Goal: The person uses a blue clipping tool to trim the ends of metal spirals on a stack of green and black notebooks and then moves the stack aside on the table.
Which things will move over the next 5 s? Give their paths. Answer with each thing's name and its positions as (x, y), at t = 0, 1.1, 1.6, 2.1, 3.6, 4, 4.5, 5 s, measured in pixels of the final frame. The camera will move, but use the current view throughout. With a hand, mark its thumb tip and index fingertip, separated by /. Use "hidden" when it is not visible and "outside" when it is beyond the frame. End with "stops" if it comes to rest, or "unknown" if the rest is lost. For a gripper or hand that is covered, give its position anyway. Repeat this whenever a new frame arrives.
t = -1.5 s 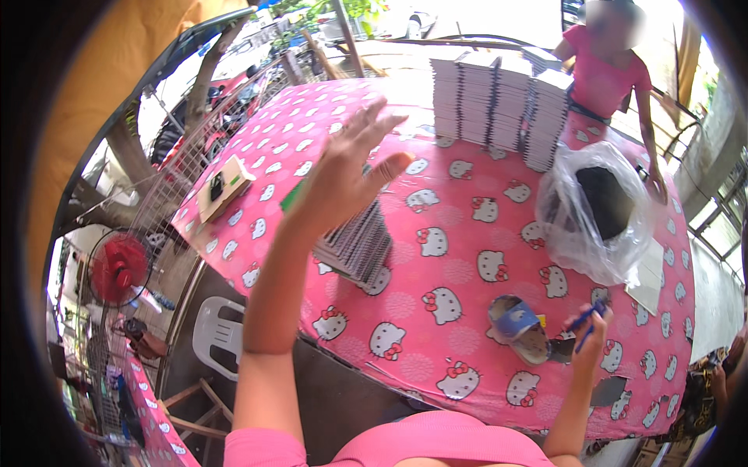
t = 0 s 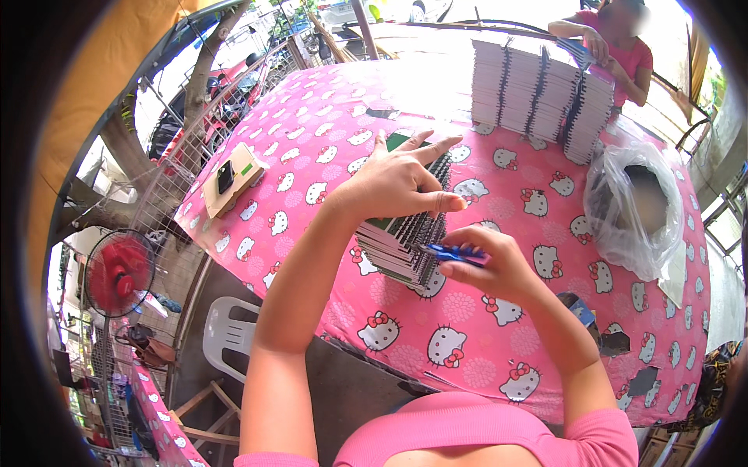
blue-handled wire cutters: (453, 252) (447, 255) (450, 258) (442, 262) (445, 267) (449, 263) (439, 265) (442, 269)
right hand: (444, 263)/(449, 242) (442, 272)/(453, 239) (444, 273)/(453, 241) (443, 270)/(447, 255) (444, 277)/(451, 251) (447, 279)/(452, 254) (446, 269)/(449, 266) (441, 281)/(449, 252)

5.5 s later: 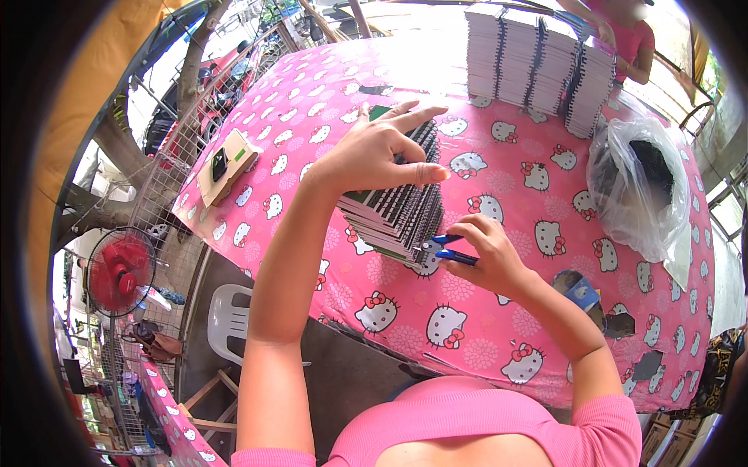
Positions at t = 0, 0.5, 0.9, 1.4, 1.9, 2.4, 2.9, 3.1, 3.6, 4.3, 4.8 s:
blue-handled wire cutters: (445, 248) (447, 249) (437, 245) (452, 263) (441, 256) (443, 261) (444, 266) (439, 256) (443, 262) (439, 253) (438, 257)
stack of green spiral notebooks: (393, 204) (393, 204) (398, 203) (411, 198) (405, 195) stops
left hand: (439, 184)/(414, 175) (440, 184)/(413, 176) (444, 186)/(418, 180) (440, 179)/(447, 136) (411, 166)/(435, 157) (406, 165)/(435, 159) stops
right hand: (443, 260)/(448, 231) (444, 266)/(447, 241) (441, 247)/(448, 252) (451, 269)/(446, 259) (441, 269)/(443, 237) (435, 260)/(441, 259) (435, 257)/(443, 258) (440, 268)/(444, 248) (436, 254)/(447, 259) (439, 268)/(442, 239) (437, 265)/(448, 258)

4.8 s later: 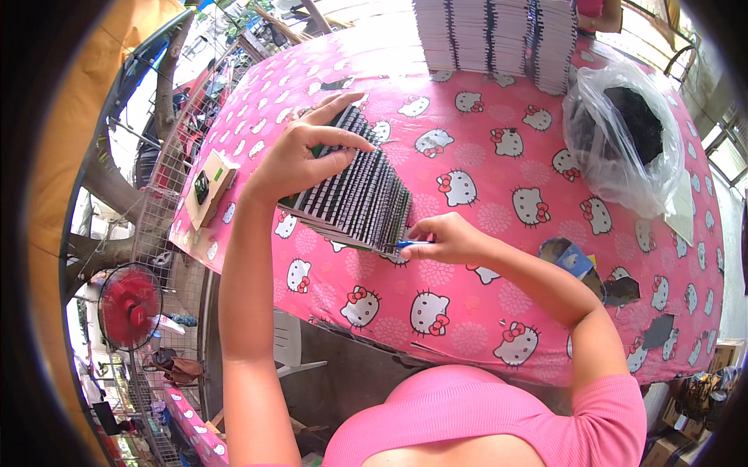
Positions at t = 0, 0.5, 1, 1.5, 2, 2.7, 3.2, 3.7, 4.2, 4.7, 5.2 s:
blue-handled wire cutters: (408, 244) (403, 244) (406, 246) (413, 245) (415, 247) (419, 246) (424, 257) (417, 249) (417, 249) (425, 259) (417, 246)
right hand: (406, 253)/(420, 243) (405, 246)/(419, 244) (407, 256)/(411, 233) (416, 257)/(414, 228) (413, 258)/(420, 243) (421, 259)/(420, 233) (412, 245)/(423, 251) (419, 263)/(418, 241) (422, 263)/(418, 238) (412, 248)/(428, 254) (416, 256)/(423, 243)

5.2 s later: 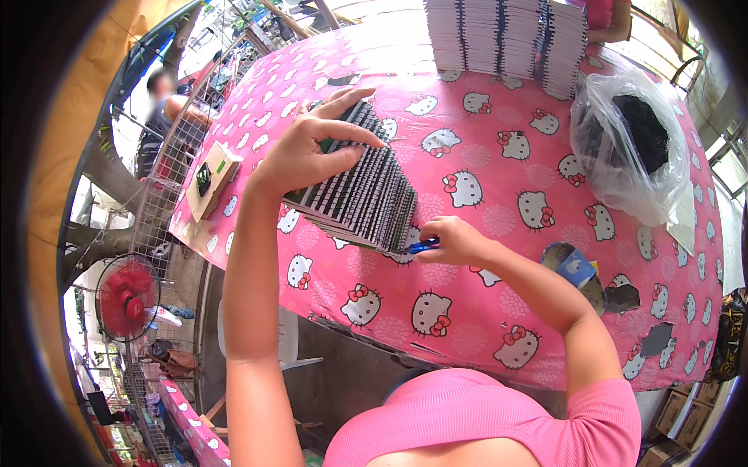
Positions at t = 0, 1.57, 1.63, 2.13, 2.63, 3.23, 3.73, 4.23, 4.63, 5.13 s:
blue-handled wire cutters: (420, 246) (424, 249) (420, 249) (432, 255) (423, 250) (425, 249) (422, 251) (427, 254) (468, 279) (480, 285)
left hand: (348, 155)/(374, 143) (349, 152)/(373, 142) (349, 151)/(373, 142) (352, 151)/(375, 142) (348, 153)/(372, 142) (349, 153)/(371, 140) (354, 155)/(376, 141) (286, 125)/(269, 94) (327, 254)/(360, 252) (343, 218)/(356, 193)
right hand: (418, 256)/(425, 244) (430, 260)/(425, 234) (427, 259)/(422, 234) (422, 249)/(434, 247) (427, 260)/(426, 239) (428, 263)/(431, 239) (426, 261)/(428, 238) (425, 267)/(440, 246) (450, 296)/(473, 254) (483, 260)/(491, 244)

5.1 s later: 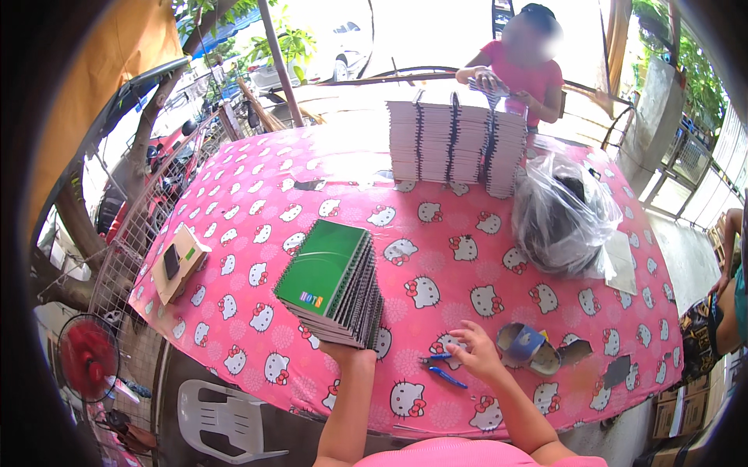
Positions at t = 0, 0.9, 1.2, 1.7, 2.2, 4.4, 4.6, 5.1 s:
stack of green spiral notebooks: (332, 286) (334, 188) (333, 166) (329, 145) (344, 141) (372, 134) stops
left hand: (321, 320)/(331, 297) (332, 243)/(337, 245) (329, 214)/(334, 224) (334, 181)/(327, 183) (366, 189)/(331, 176) (404, 379)/(406, 354) (402, 415)/(401, 391) (431, 429)/(423, 402)
right hand: (447, 347)/(452, 334) (490, 274)/(510, 255) (490, 275)/(511, 258) (486, 277)/(505, 257) (494, 281)/(514, 259) (502, 269)/(519, 252) (469, 298)/(487, 277) (460, 409)/(470, 385)

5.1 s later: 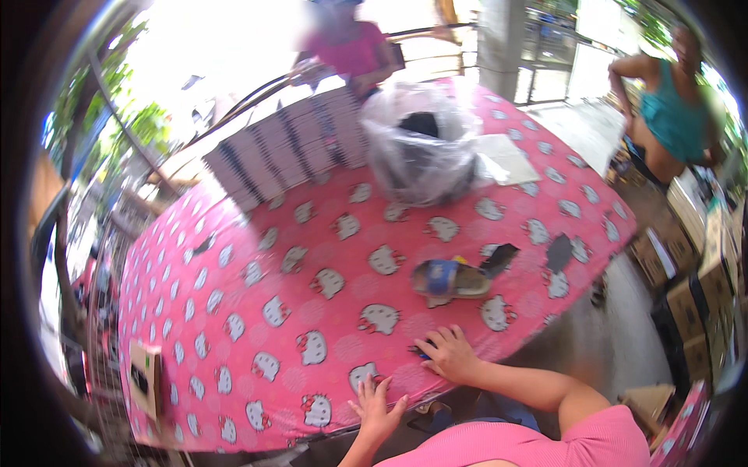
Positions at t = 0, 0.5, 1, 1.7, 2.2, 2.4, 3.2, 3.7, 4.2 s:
clear plastic bag of black spirals: (422, 145) (422, 145) (422, 145) (422, 145) (418, 134) (409, 164) (425, 154) (422, 146) (427, 142)
left hand: (409, 399)/(388, 379) (517, 348)/(485, 325) (528, 348)/(494, 323) (429, 206)/(359, 184) (333, 107)/(340, 103) (295, 142)/(299, 138) (346, 154)/(350, 151) (390, 126)/(375, 122) (404, 123)/(406, 112)
right hand: (424, 367)/(418, 342) (569, 331)/(570, 309) (643, 169)/(678, 158) (470, 154)/(480, 143) (477, 102)/(467, 99) (480, 126)/(466, 129) (454, 65)/(454, 74) (457, 144)/(451, 141) (448, 140)/(443, 125)

